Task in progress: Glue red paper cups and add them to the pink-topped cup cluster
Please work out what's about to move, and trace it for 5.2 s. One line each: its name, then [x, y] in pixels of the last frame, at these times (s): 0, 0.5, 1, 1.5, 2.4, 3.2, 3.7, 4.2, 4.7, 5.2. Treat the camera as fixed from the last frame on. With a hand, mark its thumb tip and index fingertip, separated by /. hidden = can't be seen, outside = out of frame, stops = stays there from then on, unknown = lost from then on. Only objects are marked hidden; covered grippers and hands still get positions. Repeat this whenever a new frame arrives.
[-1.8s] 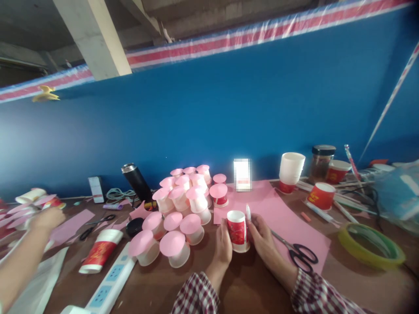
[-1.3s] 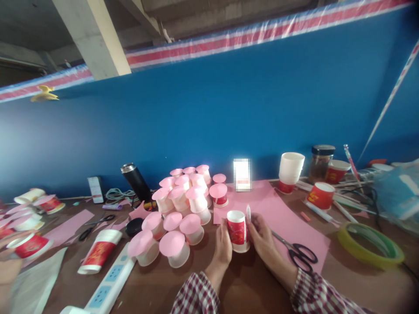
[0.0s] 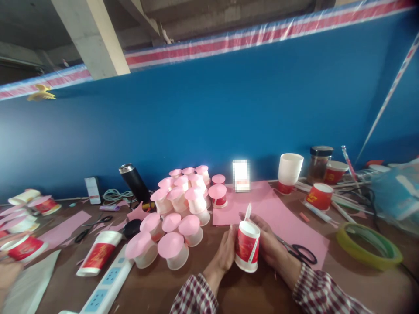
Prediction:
red paper cup with white rim: [247, 246] [242, 239] [238, 235] [234, 231] stops
white glue pen: [247, 215] [238, 209] [232, 207] [227, 205] stops
left hand: [233, 226]/[241, 230] [228, 226]/[233, 224] unknown
right hand: [246, 220]/[243, 216] [249, 223]/[251, 207] [252, 228]/[253, 209] [251, 229]/[252, 210] [253, 222]/[258, 229] [256, 224]/[264, 230] stops

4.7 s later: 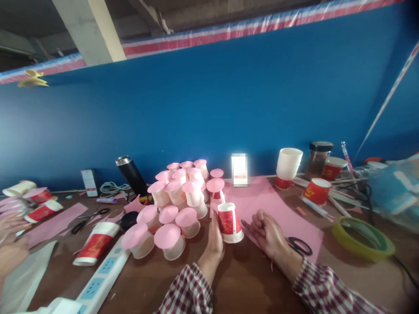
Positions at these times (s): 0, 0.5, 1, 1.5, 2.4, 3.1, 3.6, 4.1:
red paper cup with white rim: [230, 222] [229, 223] [230, 223] [230, 223] [229, 222] [238, 237] [240, 236] [235, 223]
white glue pen: [223, 198] [223, 199] [223, 199] [223, 199] [223, 198] [244, 207] [255, 210] [257, 211]
left hand: [214, 210]/[225, 207] [216, 210]/[226, 212] [217, 210]/[226, 212] [217, 209]/[226, 214] [216, 210]/[226, 209] [227, 214]/[244, 225] [227, 212]/[248, 221] [228, 215]/[233, 213]
right hand: [254, 217]/[262, 222] [254, 217]/[262, 222] [255, 218]/[263, 223] [254, 217]/[260, 225] [254, 229]/[250, 227] [251, 213]/[244, 218] [256, 209]/[248, 214] [247, 216]/[250, 220]

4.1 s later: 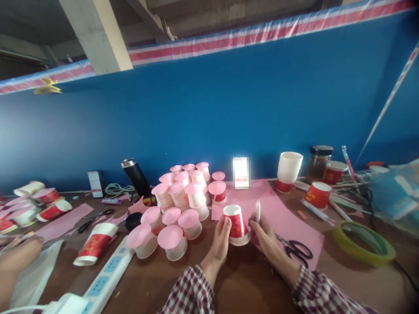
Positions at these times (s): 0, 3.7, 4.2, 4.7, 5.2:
red paper cup with white rim: [236, 225] [246, 221] [245, 222] [240, 224] [228, 215]
left hand: [229, 217]/[234, 215] [230, 222]/[233, 223] [230, 214]/[229, 217] [246, 226]/[240, 214] [224, 212]/[226, 208]
right hand: [248, 219]/[251, 222] [248, 216]/[252, 203] [247, 216]/[252, 205] [251, 214]/[248, 207] [256, 219]/[254, 204]

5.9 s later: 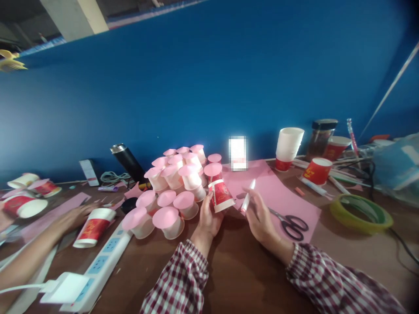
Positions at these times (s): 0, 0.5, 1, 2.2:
left hand: [214, 191]/[219, 192] [210, 190]/[221, 192] [225, 196]/[224, 188] [233, 199]/[221, 187]
right hand: [246, 205]/[243, 192] [240, 214]/[236, 199] [246, 201]/[246, 189] [241, 203]/[240, 192]

